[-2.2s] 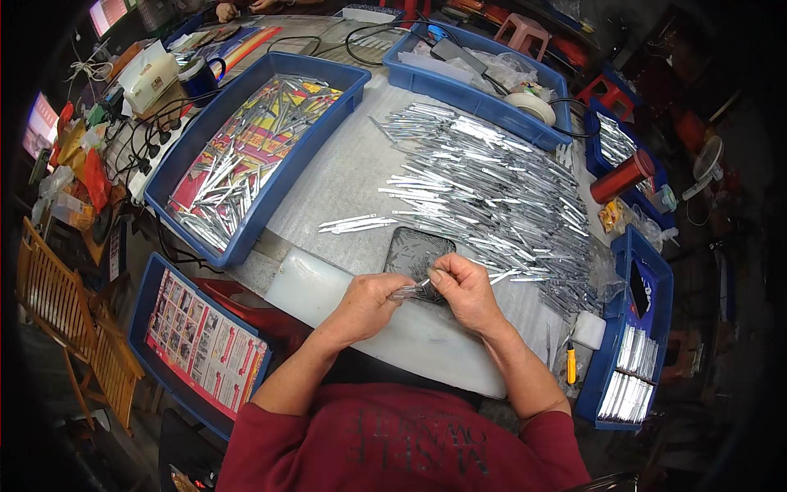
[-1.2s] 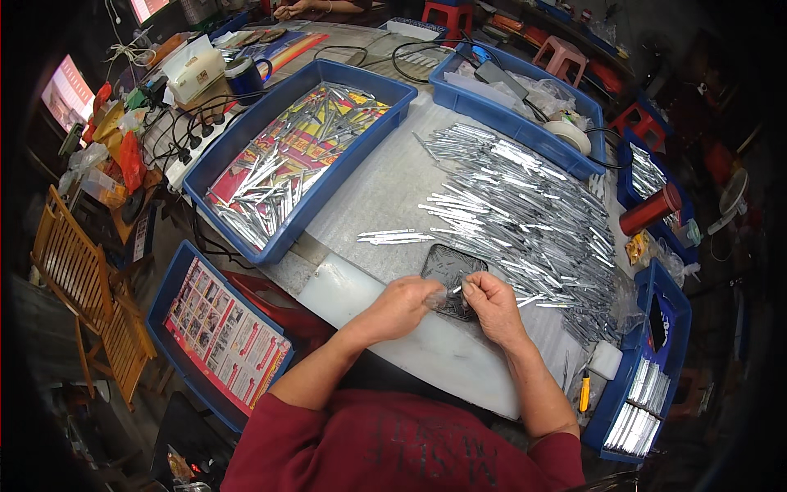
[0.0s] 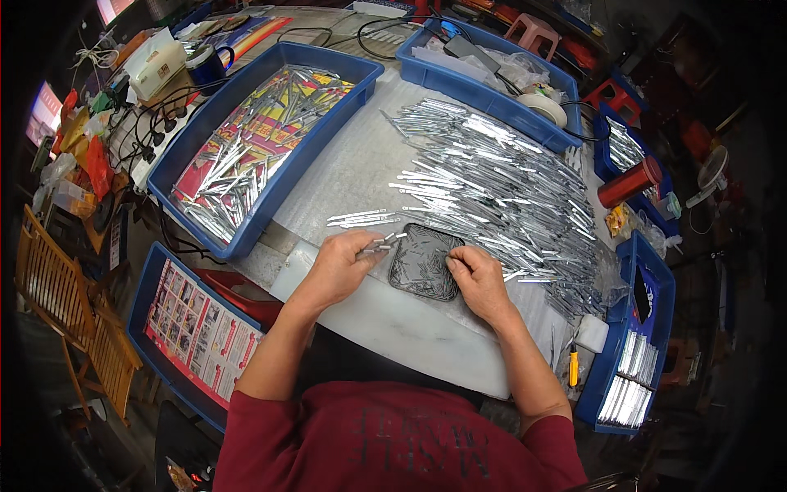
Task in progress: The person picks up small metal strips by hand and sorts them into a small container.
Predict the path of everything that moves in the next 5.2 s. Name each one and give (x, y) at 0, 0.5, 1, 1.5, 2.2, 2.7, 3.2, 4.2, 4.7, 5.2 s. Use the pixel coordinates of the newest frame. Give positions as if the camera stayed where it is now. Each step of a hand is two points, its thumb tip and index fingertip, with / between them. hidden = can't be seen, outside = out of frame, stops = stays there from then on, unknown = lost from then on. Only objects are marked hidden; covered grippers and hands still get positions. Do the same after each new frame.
bundle of thin metal strips: (379, 245) (380, 274) (385, 278) (390, 277) (400, 278) (403, 281) (405, 284) (411, 291) (412, 283) (367, 222)
left hand: (380, 254)/(385, 238) (390, 287)/(389, 275) (392, 288)/(391, 279) (393, 287)/(392, 279) (402, 288)/(405, 279) (406, 292)/(412, 276) (407, 293)/(414, 279) (399, 294)/(414, 281) (399, 291)/(414, 275) (359, 230)/(356, 226)
right hand: (451, 261)/(452, 257) (443, 256)/(444, 252) (443, 253)/(439, 252) (449, 247)/(452, 244) (440, 271)/(436, 259) (444, 269)/(440, 258) (443, 270)/(440, 257) (439, 276)/(432, 260) (439, 269)/(440, 268) (447, 268)/(446, 263)

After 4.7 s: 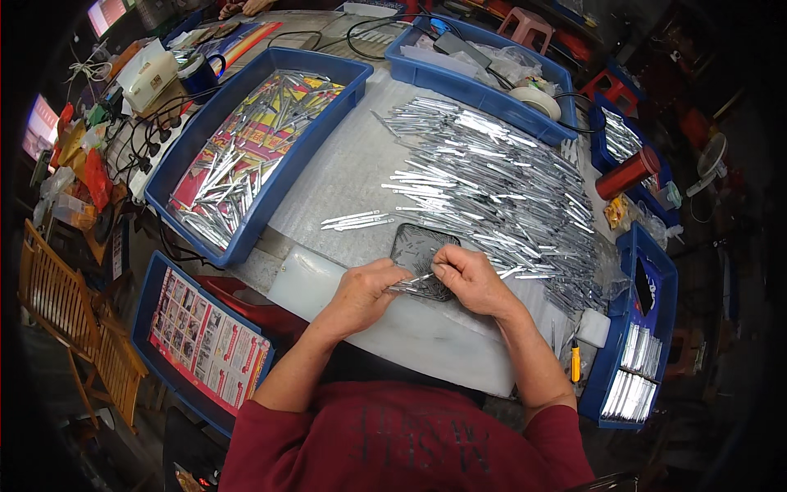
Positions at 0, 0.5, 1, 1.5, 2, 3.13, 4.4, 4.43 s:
bundle of thin metal strips: (408, 284) (362, 224) (343, 208) (390, 277) (374, 246) (380, 265) (397, 286) (397, 285)
left hand: (396, 292)/(410, 276) (354, 233)/(351, 229) (342, 222)/(335, 216) (390, 280)/(390, 267) (410, 258)/(404, 248) (389, 274)/(386, 269) (400, 293)/(403, 280) (400, 293)/(403, 280)
right hand: (435, 269)/(436, 269) (443, 268)/(443, 263) (446, 270)/(446, 270) (437, 276)/(438, 271) (428, 284)/(432, 281) (428, 263)/(429, 261) (437, 274)/(436, 261) (436, 275)/(436, 263)

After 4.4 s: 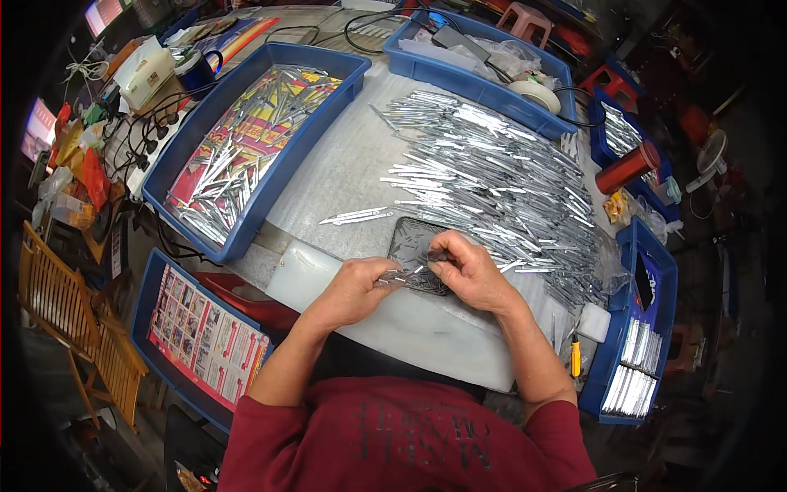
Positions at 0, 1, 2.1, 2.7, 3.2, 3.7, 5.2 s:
bundle of thin metal strips: (396, 276) (401, 280) (404, 273) (376, 213) (373, 113) (390, 117) hidden
left hand: (399, 284)/(402, 271) (392, 289)/(404, 283) (402, 281)/(411, 272) (387, 224)/(385, 226) (375, 124)/(372, 118) (373, 121)/(383, 116) (414, 139)/(423, 122)
right hand: (435, 265)/(435, 254) (432, 281)/(423, 269) (435, 265)/(437, 265) (442, 260)/(441, 257) (447, 276)/(444, 275) (452, 276)/(448, 276) (448, 282)/(445, 279)

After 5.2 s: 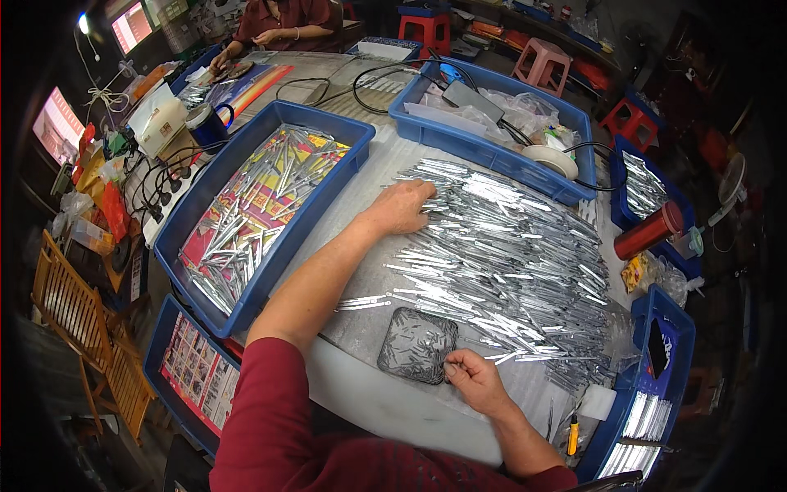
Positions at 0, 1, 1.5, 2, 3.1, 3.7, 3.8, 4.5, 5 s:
flat silver metal strip: hidden hidden (369, 291) (365, 293) (361, 280) (373, 331) (371, 333) (400, 332) (402, 334)
left hand: (421, 213)/(431, 193) (406, 256)/(404, 236) (363, 299)/(359, 287) (366, 299)/(362, 289) (353, 283)/(347, 280) (365, 335)/(375, 330) (367, 342)/(373, 334) (390, 337)/(384, 336) (391, 337)/(385, 338)
right hand: (445, 367)/(443, 364) (454, 359)/(451, 356) (455, 353)/(451, 351) (465, 355)/(461, 350) (455, 352)/(451, 352) (465, 342)/(460, 340) (472, 337)/(470, 334) (465, 329)/(473, 334) (469, 327)/(476, 328)

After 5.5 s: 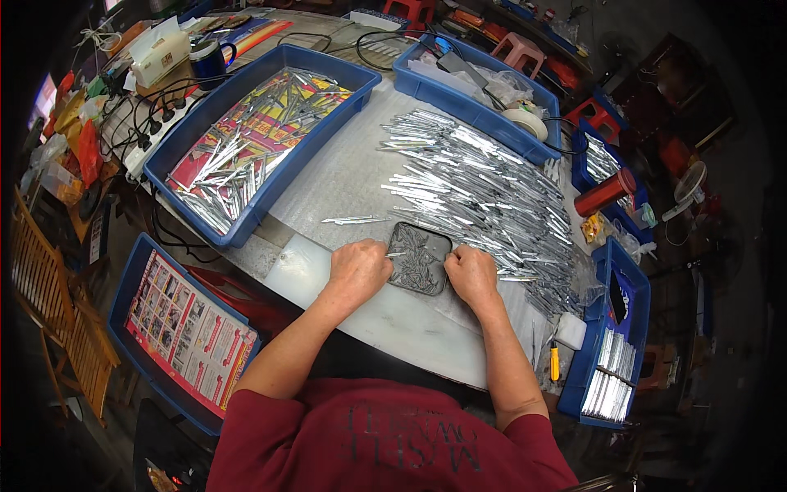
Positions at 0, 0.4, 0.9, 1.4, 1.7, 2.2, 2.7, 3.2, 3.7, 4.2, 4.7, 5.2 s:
right hand: (454, 254)/(456, 259) (454, 255)/(457, 260) (441, 255)/(442, 253) (438, 255)/(438, 254) (441, 253)/(441, 250) (441, 256)/(439, 255) (438, 252)/(439, 247) (436, 262)/(434, 249) (431, 263)/(431, 251) (431, 265)/(431, 254) (429, 269)/(429, 257) (429, 272)/(429, 259)

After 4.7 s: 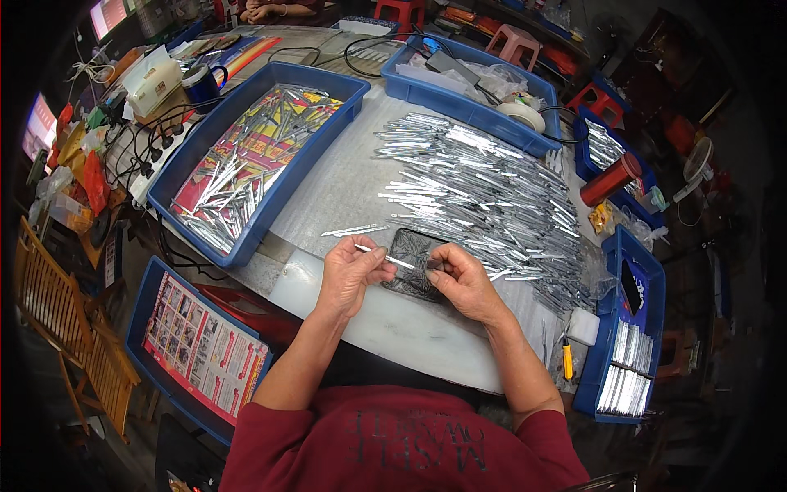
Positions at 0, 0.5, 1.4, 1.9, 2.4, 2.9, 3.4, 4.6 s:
flat silver metal strip: (387, 261) (387, 266) (406, 279) (411, 276) (411, 274) (350, 220) (353, 221) (378, 266)
flat silver metal strip: (355, 229) (355, 229) (355, 229) (355, 229) (355, 229) (355, 229) (356, 230) (403, 290)
right hand: (430, 275)/(429, 262) (430, 278)/(429, 265) (429, 280)/(428, 268) (432, 272)/(428, 256) (432, 268)/(433, 269) (445, 261)/(442, 263) (450, 267)/(447, 269) (424, 315)/(426, 310)

